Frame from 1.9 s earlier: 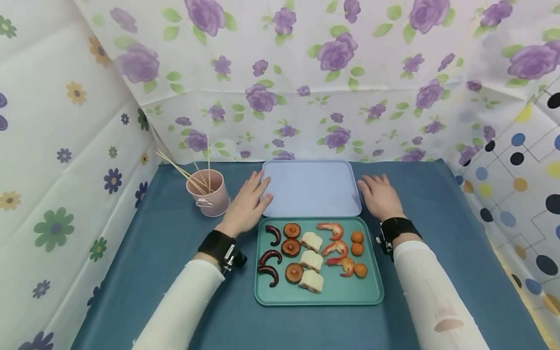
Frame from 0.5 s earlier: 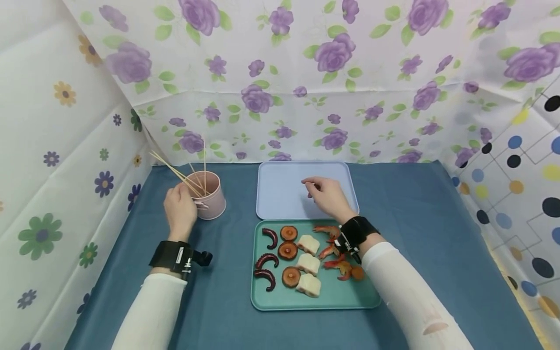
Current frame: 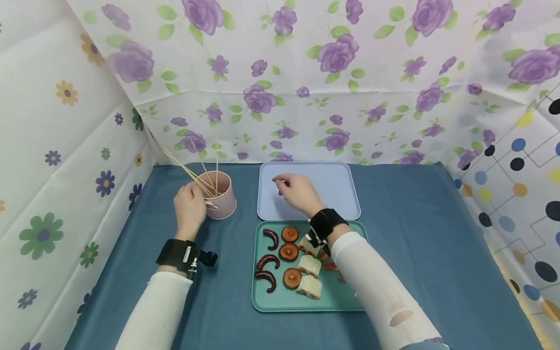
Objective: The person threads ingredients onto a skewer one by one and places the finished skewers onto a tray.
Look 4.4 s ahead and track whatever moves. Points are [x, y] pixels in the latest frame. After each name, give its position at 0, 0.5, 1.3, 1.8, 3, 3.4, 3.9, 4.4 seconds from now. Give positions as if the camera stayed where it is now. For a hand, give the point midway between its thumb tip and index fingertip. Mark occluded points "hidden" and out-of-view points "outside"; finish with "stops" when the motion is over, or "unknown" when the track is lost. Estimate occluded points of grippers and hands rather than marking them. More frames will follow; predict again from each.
bamboo skewer: [217, 169] [220, 169] [219, 169] [220, 166] [232, 170] [243, 161] [268, 189] [284, 204]
left hand: [195, 189] [198, 182] [198, 183] [199, 183] [198, 183] [190, 182] [221, 192] [258, 212]
right hand: [271, 180] [247, 169] [225, 165] [219, 157] [237, 152] [259, 143] [297, 169] [306, 188]

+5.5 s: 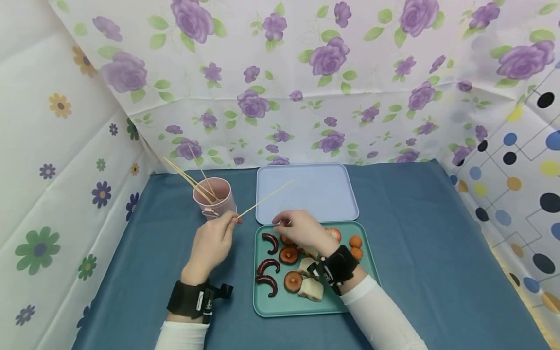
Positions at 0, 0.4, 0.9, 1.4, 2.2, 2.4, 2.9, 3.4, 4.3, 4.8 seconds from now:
bamboo skewer: [255, 205] [255, 204] [255, 204] [254, 202] [276, 210] [277, 211] [276, 210] [278, 212] [289, 207] [284, 202]
dark red octopus tentacle: [273, 240] [268, 239] [269, 239] [283, 217] [325, 186] [322, 188] [317, 191] [314, 193] [271, 222] [268, 219]
left hand: [238, 219] [235, 219] [235, 220] [233, 219] [246, 227] [248, 227] [248, 226] [256, 229] [262, 230] [257, 226]
right hand: [270, 223] [266, 240] [267, 238] [276, 218] [323, 181] [319, 183] [313, 185] [306, 199] [267, 226] [266, 224]

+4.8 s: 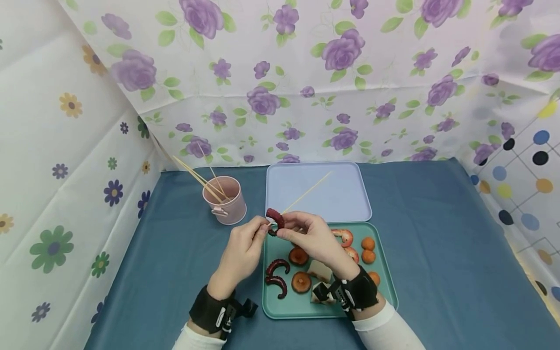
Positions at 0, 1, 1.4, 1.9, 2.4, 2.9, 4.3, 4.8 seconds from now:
bamboo skewer: [294, 202] [281, 197] [281, 197] [281, 197] [281, 198] [280, 196] [294, 208] [293, 207]
dark red octopus tentacle: [277, 263] [274, 264] [273, 265] [274, 263] [275, 251] [297, 208] [337, 181] [336, 181]
left hand: [267, 227] [257, 221] [257, 222] [257, 222] [256, 222] [255, 222] [264, 230] [263, 230]
right hand: [275, 225] [273, 259] [272, 261] [272, 259] [272, 250] [294, 206] [334, 180] [334, 181]

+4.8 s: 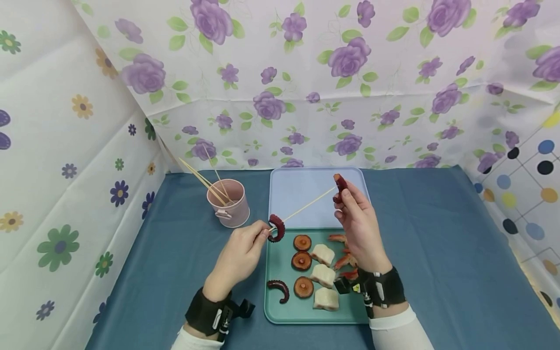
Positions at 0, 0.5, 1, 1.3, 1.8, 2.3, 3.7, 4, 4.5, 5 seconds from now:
bamboo skewer: [297, 211] [298, 212] [297, 212] [297, 212] [295, 210] [297, 211] [294, 208] [290, 205] [284, 202] [282, 202]
dark red octopus tentacle: [279, 227] [280, 227] [279, 226] [279, 225] [279, 224] [279, 225] [275, 223] [272, 222] [268, 219] [265, 219]
dark red octopus tentacle: [341, 186] [341, 186] [338, 187] [332, 190] [308, 202] [295, 212] [291, 211] [288, 210] [283, 207] [282, 208]
left hand: [267, 233] [268, 233] [267, 232] [267, 232] [267, 231] [267, 231] [264, 229] [260, 228] [256, 226] [254, 226]
right hand: [338, 185] [338, 186] [336, 187] [329, 192] [305, 207] [290, 216] [287, 217] [288, 214] [279, 257] [275, 284]

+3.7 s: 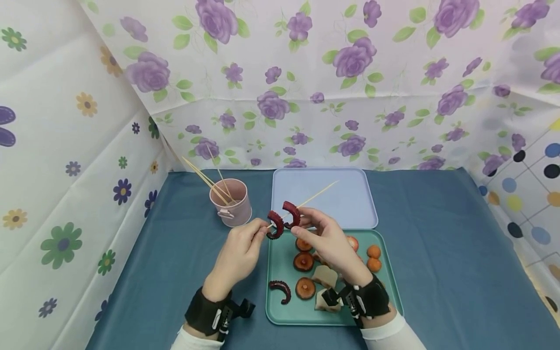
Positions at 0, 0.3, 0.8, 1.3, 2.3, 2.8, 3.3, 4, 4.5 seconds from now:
bamboo skewer: [297, 208] [294, 205] [287, 203] [285, 202] [285, 202] [283, 203] [288, 204] [297, 213] [298, 215]
dark red octopus tentacle: [278, 224] [275, 222] [271, 220] [268, 219] [268, 220] [268, 220] [271, 221] [275, 228] [276, 229]
dark red octopus tentacle: [294, 212] [291, 210] [286, 208] [285, 208] [284, 208] [283, 208] [287, 209] [293, 219] [293, 220]
dark red octopus tentacle: [283, 287] [283, 287] [283, 287] [283, 287] [279, 287] [285, 265] [321, 209] [341, 196] [343, 195]
left hand: [267, 230] [263, 228] [259, 226] [257, 226] [257, 226] [256, 225] [259, 227] [262, 232] [264, 234]
right hand: [290, 218] [291, 215] [281, 257] [277, 284] [281, 287] [279, 265] [315, 204] [338, 189] [344, 191]

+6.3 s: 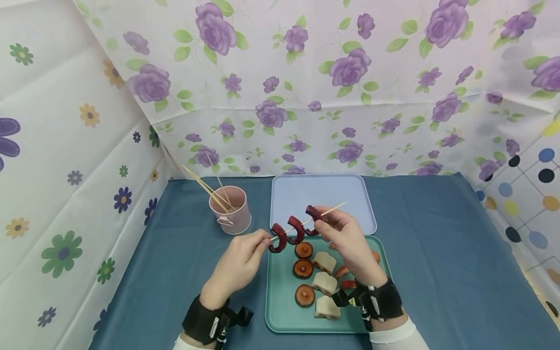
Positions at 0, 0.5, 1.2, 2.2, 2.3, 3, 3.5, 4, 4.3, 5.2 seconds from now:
bamboo skewer: [303, 225] [300, 220] [289, 202] [282, 202] [282, 202] [286, 208] [281, 209] [281, 217] stops
dark red octopus tentacle: [282, 236] [281, 233] [284, 213] [284, 209] [284, 209] [287, 216] stops
dark red octopus tentacle: [299, 228] [297, 224] [292, 200] [285, 199] [285, 199] [289, 205] [285, 204] stops
dark red octopus tentacle: [316, 216] [314, 211] [298, 187] [286, 190] [286, 190] [291, 195] [284, 193] [283, 194] [283, 194] hidden
left hand: [269, 242] [267, 239] [274, 218] [278, 213] [278, 214] [280, 221] [280, 221] [275, 218] [262, 221] [204, 201]
right hand: [310, 215] [308, 212] [316, 205] [310, 211] [310, 212] [303, 221] [301, 223] [302, 224] [303, 224] [250, 186]

